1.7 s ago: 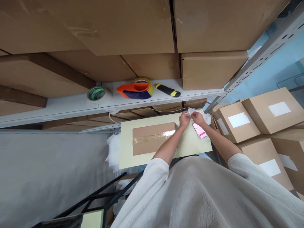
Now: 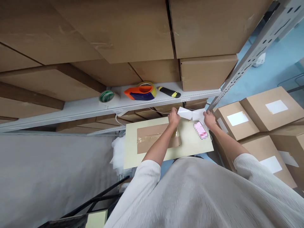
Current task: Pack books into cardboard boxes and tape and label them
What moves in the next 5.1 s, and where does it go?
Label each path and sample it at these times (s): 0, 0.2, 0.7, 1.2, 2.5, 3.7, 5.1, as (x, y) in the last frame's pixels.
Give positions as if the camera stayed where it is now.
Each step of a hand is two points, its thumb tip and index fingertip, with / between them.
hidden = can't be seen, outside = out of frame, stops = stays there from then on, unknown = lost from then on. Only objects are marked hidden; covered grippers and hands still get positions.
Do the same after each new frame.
taped cardboard box: (157, 138) (157, 138) (157, 138) (157, 138) (157, 138) (158, 139) (236, 168)
white adhesive label: (185, 113) (180, 112) (167, 122) (157, 135) (160, 137) (159, 138) (233, 176)
left hand: (177, 116)/(178, 111) (175, 117)/(174, 111) (165, 124)/(161, 117) (145, 133)/(145, 130) unknown
right hand: (206, 117)/(203, 115) (206, 118)/(204, 116) (179, 128)/(179, 121) (161, 134)/(167, 134) (166, 137)/(167, 130) (172, 141)/(178, 131) (256, 183)/(283, 179)

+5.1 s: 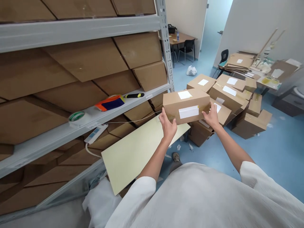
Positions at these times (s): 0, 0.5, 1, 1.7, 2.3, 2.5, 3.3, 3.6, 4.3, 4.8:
taped cardboard box: (187, 106) (193, 91) (194, 82) (196, 82) (197, 81) (199, 80) (205, 77) stops
white adhesive label: (189, 112) (192, 93) (191, 82) (199, 80) (200, 78) hidden hidden hidden hidden (215, 75)
left hand: (174, 119)/(161, 107) (179, 100)/(172, 87) (181, 89)/(175, 77) (189, 92)/(185, 81) (191, 85)/(192, 78) (192, 85)/(195, 76) (199, 84)/(203, 76) (198, 89)/(202, 81) (182, 103)/(183, 96) (168, 125)/(168, 117)
right hand: (202, 110)/(209, 100) (204, 95)/(212, 88) (203, 86)/(210, 80) (205, 85)/(211, 76) (202, 86)/(203, 76) (202, 85)/(203, 75) (207, 84)/(210, 76) (208, 89)/(209, 83) (195, 101)/(193, 99) (185, 117)/(182, 115)

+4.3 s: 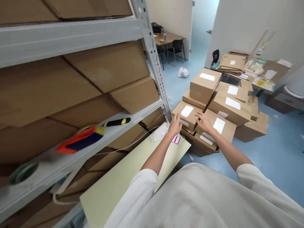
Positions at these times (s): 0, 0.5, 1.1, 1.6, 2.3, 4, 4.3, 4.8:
left hand: (181, 122)/(182, 113) (168, 153)/(166, 143) (126, 221)/(117, 209) outside outside unknown
right hand: (197, 119)/(194, 116) (187, 139)/(183, 137) (146, 186)/(140, 186) outside outside unknown

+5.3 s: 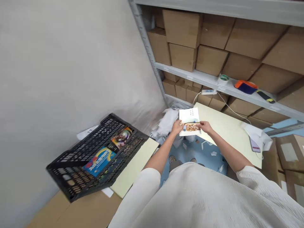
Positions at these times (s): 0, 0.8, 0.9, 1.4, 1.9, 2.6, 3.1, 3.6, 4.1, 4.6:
white book with illustrated cover: (190, 122) (204, 123) (204, 121) (203, 120) (203, 120) (205, 120) (206, 115) (202, 118) (202, 118) (210, 118)
left hand: (182, 125)/(182, 121) (199, 123)/(199, 121) (200, 122)/(199, 120) (197, 123)/(200, 121) (197, 126)/(199, 121) (200, 125)/(202, 122) (203, 115)/(203, 113) (197, 121)/(197, 119) (197, 125)/(196, 121) (205, 119)/(205, 122)
right hand: (196, 125)/(197, 126) (207, 129)/(209, 128) (208, 128)/(209, 128) (209, 126)/(210, 125) (208, 125)/(209, 125) (207, 123)/(210, 125) (207, 117)/(206, 119) (207, 126)/(206, 126) (205, 125)/(206, 126) (210, 121)/(212, 123)

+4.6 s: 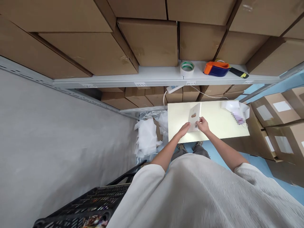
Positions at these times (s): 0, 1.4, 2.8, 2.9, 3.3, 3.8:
white book with illustrated cover: (194, 118) (179, 116) (177, 113) stops
left hand: (190, 122)/(190, 122) (178, 134)/(177, 126) (182, 128)/(183, 121) (187, 127)/(187, 121) (204, 122)/(204, 115) (207, 124)/(206, 119)
right hand: (196, 122)/(199, 122) (186, 134)/(184, 126) (220, 115)/(219, 110) (231, 106)/(229, 103) (243, 80)/(241, 77) (235, 74)/(236, 74)

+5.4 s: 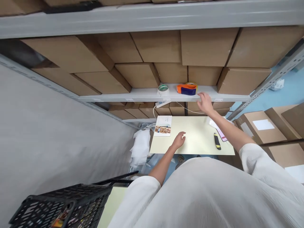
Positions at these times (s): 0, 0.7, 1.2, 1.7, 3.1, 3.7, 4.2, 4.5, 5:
orange and blue tape dispenser: (187, 89) (188, 98) (204, 135) (208, 139) (190, 142) hidden hidden hidden hidden
left hand: (184, 137)/(186, 133) (178, 138)/(181, 135) (179, 142)/(182, 140) (179, 145)/(183, 142) (138, 167)/(138, 162) (139, 157)/(138, 154) (143, 154)/(142, 152) (140, 157)/(137, 156) (136, 158)/(136, 156)
right hand: (197, 101)/(197, 94) (191, 107)/(192, 101) (204, 140)/(206, 139) (206, 143)/(208, 141) (143, 147)/(143, 147) (140, 137)/(140, 138) (147, 138)/(148, 138) (147, 141)/(147, 142) (146, 144)/(146, 144)

